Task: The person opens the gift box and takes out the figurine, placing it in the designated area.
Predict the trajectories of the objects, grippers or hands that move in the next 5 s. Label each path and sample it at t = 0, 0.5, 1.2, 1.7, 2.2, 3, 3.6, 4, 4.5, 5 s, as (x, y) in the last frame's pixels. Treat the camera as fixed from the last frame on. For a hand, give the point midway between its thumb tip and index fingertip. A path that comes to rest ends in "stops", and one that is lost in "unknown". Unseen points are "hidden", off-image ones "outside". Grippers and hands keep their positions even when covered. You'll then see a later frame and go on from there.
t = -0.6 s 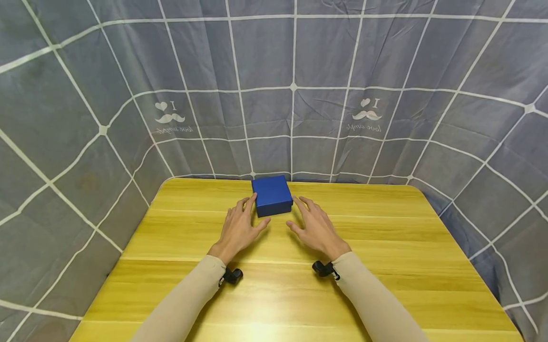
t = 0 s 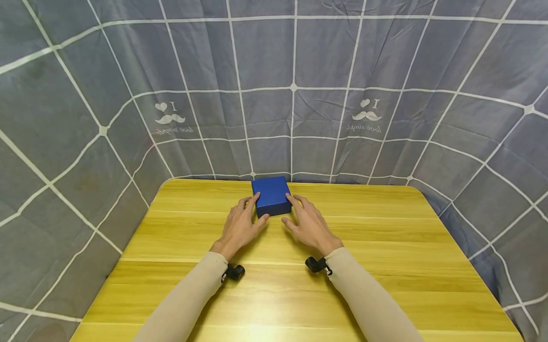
blue gift box lid: (271, 191) (271, 191) (273, 192) (274, 198) (276, 203) (281, 211) (284, 218) (287, 222) (290, 229) (293, 234)
blue gift box base: (274, 209) (274, 209) (274, 210) (275, 216) (278, 224) (283, 232) (286, 240) (288, 245) (291, 252) (295, 258)
left hand: (260, 204) (260, 203) (261, 205) (262, 209) (263, 214) (268, 223) (270, 230) (272, 234) (275, 236) (276, 238)
right hand: (281, 206) (281, 207) (282, 208) (284, 212) (285, 218) (292, 226) (295, 234) (298, 240) (301, 247) (305, 254)

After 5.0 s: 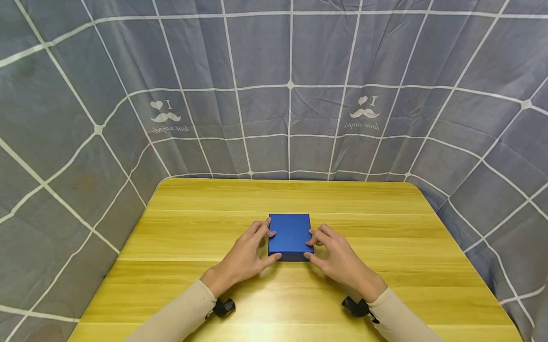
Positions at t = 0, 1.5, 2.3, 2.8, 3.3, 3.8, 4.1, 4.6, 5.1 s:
blue gift box base: (292, 256) (302, 263) (298, 259) stops
left hand: (273, 237) (278, 243) (280, 253) (281, 248) stops

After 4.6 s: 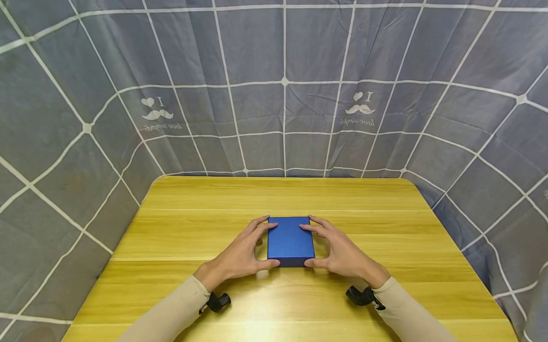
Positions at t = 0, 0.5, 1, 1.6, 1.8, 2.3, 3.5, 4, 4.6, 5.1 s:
blue gift box lid: (290, 237) (291, 236) (290, 233) (285, 228) (283, 226) (275, 216) (243, 206) (237, 204) (232, 208) (231, 212)
left hand: (276, 244) (276, 242) (275, 240) (271, 234) (268, 229) (256, 214) (224, 200) (217, 204) (215, 210) (212, 217)
right hand: (299, 245) (299, 243) (299, 240) (297, 234) (294, 230) (286, 216) (261, 203) (252, 205) (248, 217) (247, 222)

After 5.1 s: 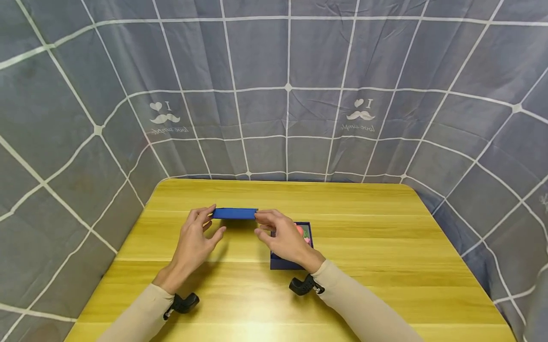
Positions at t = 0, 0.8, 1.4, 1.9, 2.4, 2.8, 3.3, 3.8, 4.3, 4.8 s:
left hand: (216, 218) (214, 227) (216, 233) (215, 232) (221, 230) (234, 228) (252, 231) (267, 236) (279, 238) (282, 240)
right hand: (251, 224) (248, 233) (249, 237) (249, 237) (251, 233) (257, 230) (265, 228) (275, 231) (289, 230) (293, 231)

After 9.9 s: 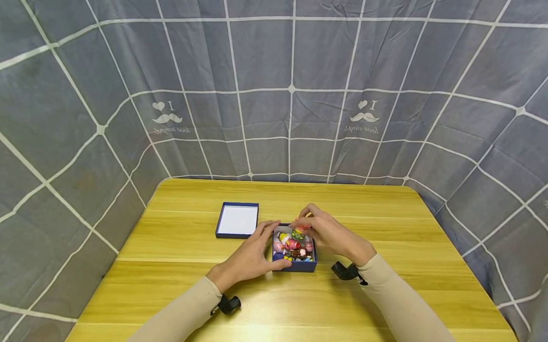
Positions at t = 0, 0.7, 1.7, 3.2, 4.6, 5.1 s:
pink and green figurine: (300, 231) (302, 227) (317, 222) (326, 215) stops
right hand: (294, 230) (297, 229) (309, 223) (321, 211) (320, 217) (320, 217)

